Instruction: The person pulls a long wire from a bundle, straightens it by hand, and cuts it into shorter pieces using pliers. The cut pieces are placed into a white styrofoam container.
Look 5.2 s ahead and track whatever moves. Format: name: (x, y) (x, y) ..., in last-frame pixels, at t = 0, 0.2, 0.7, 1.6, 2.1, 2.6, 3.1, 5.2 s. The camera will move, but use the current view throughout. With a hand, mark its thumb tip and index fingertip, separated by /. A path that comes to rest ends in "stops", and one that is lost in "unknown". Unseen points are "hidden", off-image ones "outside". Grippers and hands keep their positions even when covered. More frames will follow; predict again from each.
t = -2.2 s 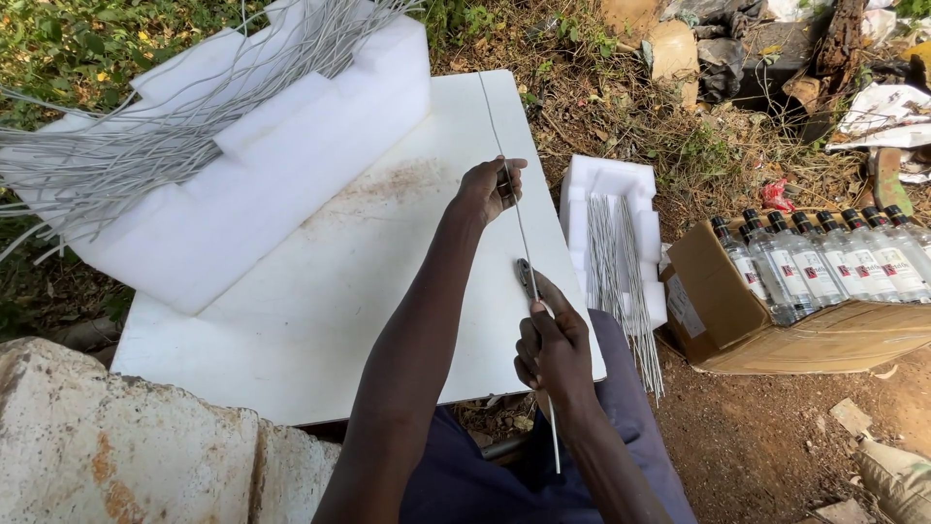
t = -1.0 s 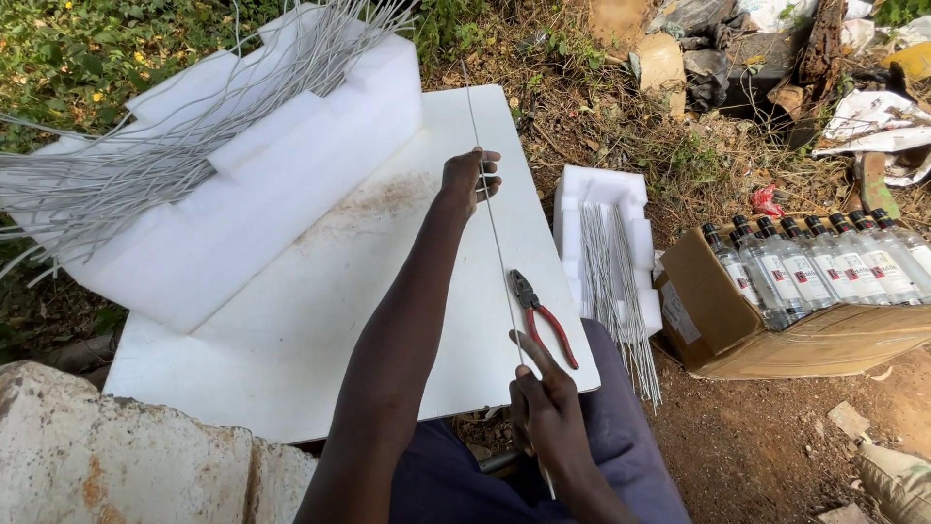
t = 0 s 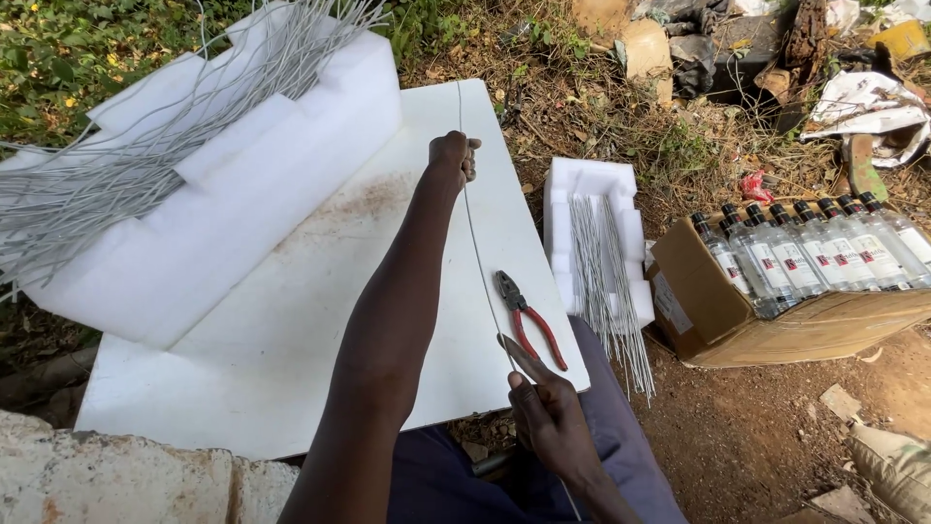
long grey metal wire: (483, 279) (501, 274) (519, 263) (517, 248) (531, 221) (610, 284) hidden hidden
left hand: (460, 145)/(478, 144) (461, 128)/(483, 139) (483, 143)/(497, 150) (493, 152)/(516, 168) (488, 158)/(498, 174) (479, 171)/(484, 174) (472, 169)/(484, 178) (194, 130)/(182, 127)
right hand: (511, 379)/(502, 341) (527, 372)/(518, 341) (544, 332)/(515, 311) (551, 320)/(528, 297) (568, 334)/(546, 328) (633, 321)/(620, 322) (611, 329)/(606, 333) unknown

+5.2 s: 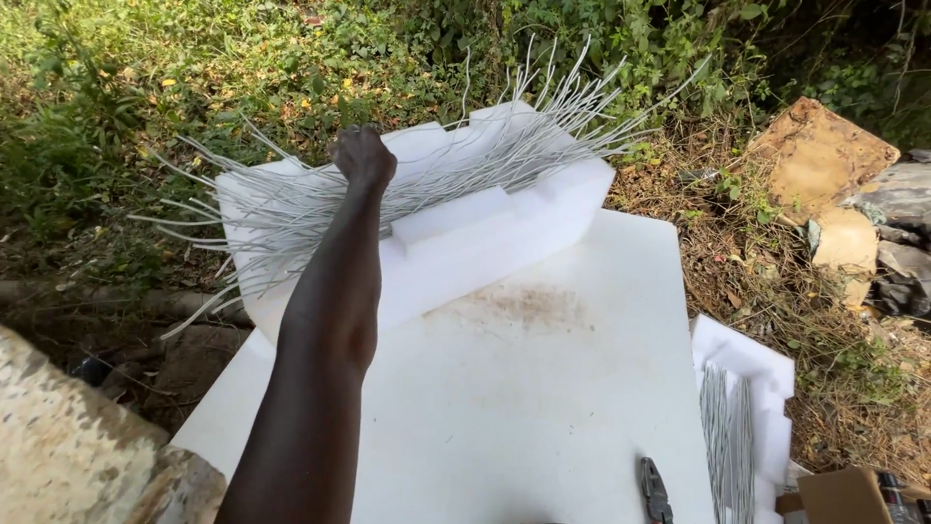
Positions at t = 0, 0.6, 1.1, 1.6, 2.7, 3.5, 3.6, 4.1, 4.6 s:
long grey metal wire: hidden hidden hidden hidden (431, 176) (483, 150) (518, 128) (550, 121) (592, 340)
left hand: (381, 151)/(372, 145) (410, 156)/(407, 155) (441, 159)/(441, 159) (336, 171)/(340, 181) (430, 180)/(432, 180) (494, 147)/(488, 161) (524, 126)/(517, 144) outside/(612, 17) (577, 239)/(616, 253)

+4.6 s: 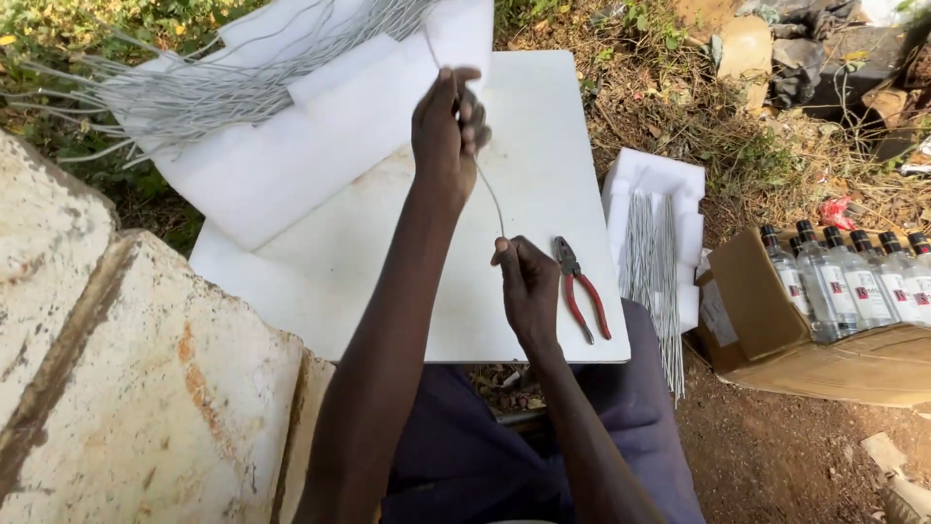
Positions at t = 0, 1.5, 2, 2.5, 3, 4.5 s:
long grey metal wire: (468, 148) (434, 185) (414, 182) (438, 191) (428, 178) (409, 186)
left hand: (440, 71)/(472, 75) (395, 109)/(431, 127) (374, 107)/(412, 112) (405, 98)/(444, 120) (376, 100)/(414, 113) (334, 118)/(378, 130)
right hand: (502, 240)/(494, 271) (491, 283)/(468, 274) (482, 296)/(459, 320) (476, 293)/(465, 322) (490, 299)/(486, 299) (498, 295)/(491, 302)

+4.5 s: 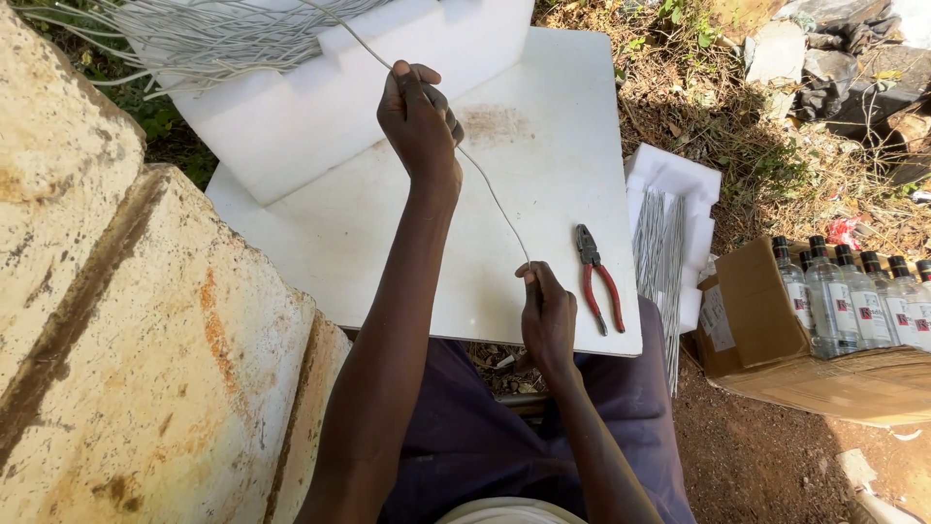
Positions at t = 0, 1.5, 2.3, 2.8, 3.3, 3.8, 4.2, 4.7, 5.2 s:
long grey metal wire: (457, 146) (493, 163) (491, 165) (499, 178) (526, 198) (512, 221) (520, 235) (523, 254) (494, 251)
left hand: (396, 64)/(436, 83) (470, 77)/(500, 109) (474, 77)/(504, 104) (499, 90)/(523, 123) (516, 130)/(549, 156) (490, 175)/(527, 191) (510, 187)/(539, 212) (506, 200)/(541, 211) unknown
right hand: (527, 270)/(517, 276) (537, 269)/(515, 250) (546, 278)/(504, 284) (511, 293)/(506, 314) (530, 267)/(517, 291) (539, 280)/(551, 323) (538, 286)/(558, 331) (552, 303)/(544, 336) (529, 303)/(524, 331)

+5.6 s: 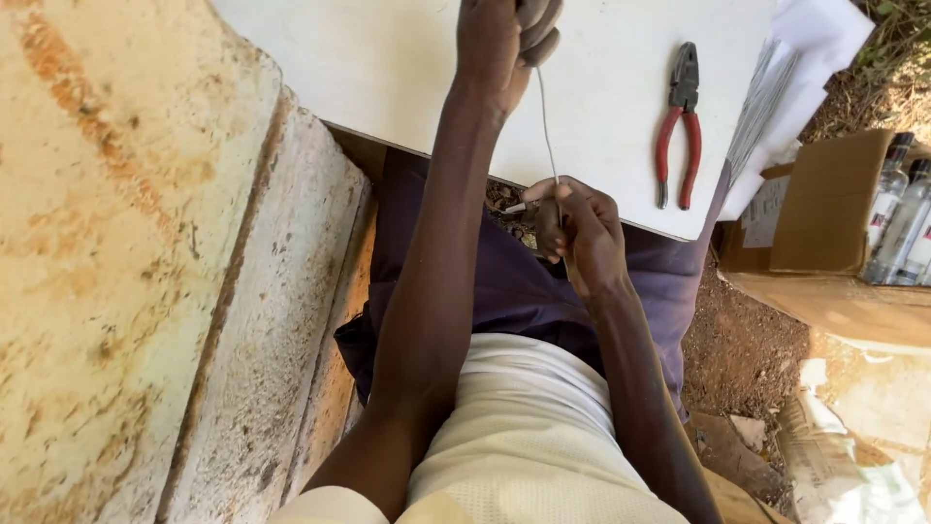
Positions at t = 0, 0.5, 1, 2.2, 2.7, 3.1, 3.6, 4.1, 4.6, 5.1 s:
long grey metal wire: (537, 58) (587, 31) (612, 9) outside outside outside outside outside outside outside
left hand: outside/(514, 32) outside outside outside outside outside outside outside outside outside
right hand: (562, 185)/(524, 197) (578, 149)/(554, 167) (592, 138)/(566, 169) (606, 126)/(548, 147) (578, 146)/(548, 143) (628, 148)/(607, 161) (610, 98)/(581, 93) (609, 117)/(587, 124) (612, 88)/(597, 147) (616, 92)/(619, 165)

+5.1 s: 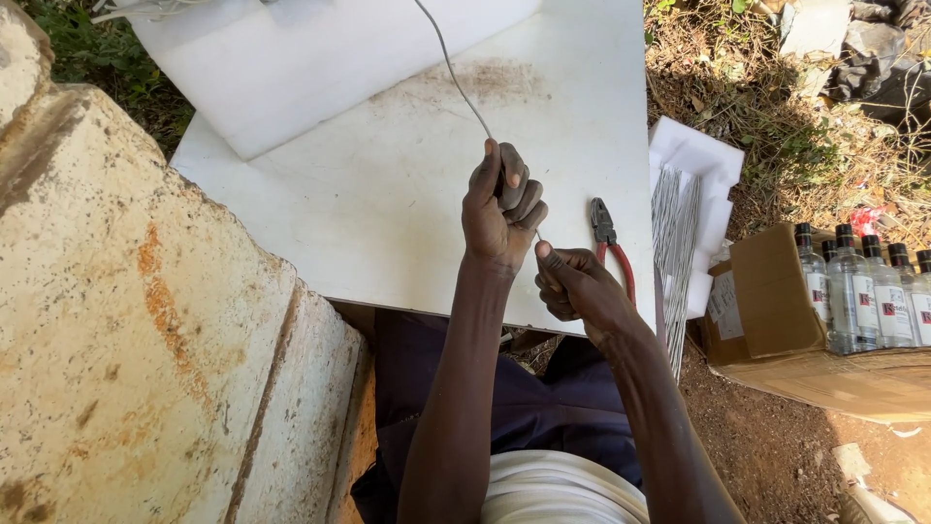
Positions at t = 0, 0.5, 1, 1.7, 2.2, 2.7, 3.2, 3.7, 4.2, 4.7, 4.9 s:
long grey metal wire: (508, 178) (500, 177) (469, 174) (444, 179) (431, 173) (432, 178) (420, 183) (435, 195) (507, 187) stops
left hand: (486, 142)/(510, 184) (473, 136)/(505, 176) (439, 137)/(470, 165) (401, 148)/(438, 165) (388, 146)/(427, 164) (387, 152)/(427, 166) (374, 153)/(412, 169) (370, 154)/(413, 152) (460, 146)/(502, 169) (458, 153)/(503, 174) (460, 157)/(506, 176)
right hand: (542, 242)/(563, 294) (552, 242)/(536, 282) (536, 262)/(516, 250) (531, 282)/(519, 263) (534, 287)/(519, 264) (543, 293)/(549, 319) (550, 280)/(561, 311) (615, 280)/(624, 306) (580, 249)/(583, 288) (581, 240)/(572, 273) (580, 245)/(552, 239)

